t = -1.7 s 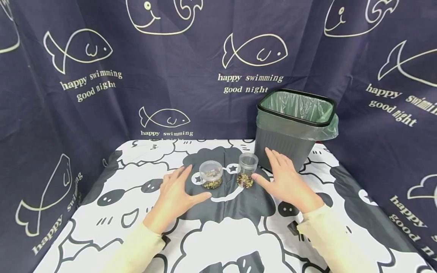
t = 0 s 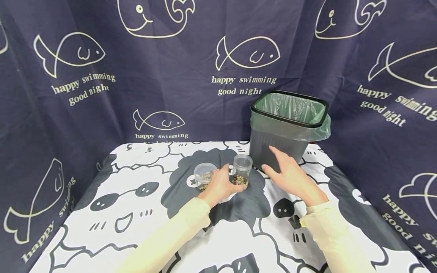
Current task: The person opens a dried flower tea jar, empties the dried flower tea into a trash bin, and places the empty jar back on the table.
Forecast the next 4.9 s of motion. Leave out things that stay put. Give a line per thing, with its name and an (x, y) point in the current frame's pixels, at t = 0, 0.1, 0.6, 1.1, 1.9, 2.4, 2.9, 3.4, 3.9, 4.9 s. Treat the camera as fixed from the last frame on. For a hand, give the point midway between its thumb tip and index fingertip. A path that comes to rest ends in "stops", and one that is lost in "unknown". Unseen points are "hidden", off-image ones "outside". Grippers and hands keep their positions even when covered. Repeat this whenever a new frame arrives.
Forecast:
tall clear plastic jar of dried flower tea: (241, 173) (241, 173) (242, 171) (242, 170) (243, 164) (240, 157) (225, 146) (216, 143) (213, 145) (214, 146)
clear plastic screw lid: (243, 161) (243, 161) (243, 161) (243, 161) (247, 156) (249, 151) (237, 138) (228, 136) (226, 140) (228, 141)
left hand: (241, 175) (242, 175) (246, 175) (248, 178) (247, 173) (241, 165) (227, 153) (220, 147) (216, 147) (216, 151)

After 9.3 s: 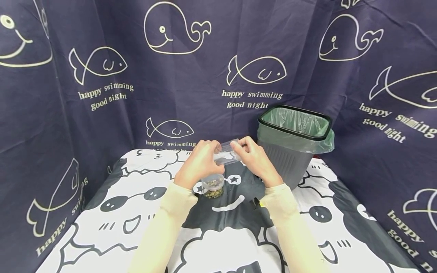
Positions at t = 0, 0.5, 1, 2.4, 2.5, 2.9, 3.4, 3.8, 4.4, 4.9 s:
right hand: (238, 146) (242, 145) (241, 147) (238, 151) (239, 151) (238, 151) (238, 153) (238, 153) (238, 155) (239, 157)

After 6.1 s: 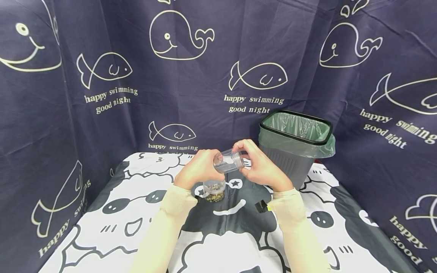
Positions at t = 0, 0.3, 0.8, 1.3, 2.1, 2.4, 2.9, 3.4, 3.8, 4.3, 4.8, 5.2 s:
right hand: (243, 161) (243, 161) (241, 160) (238, 157) (239, 153) (239, 151) (240, 149) (240, 150) (239, 152) stops

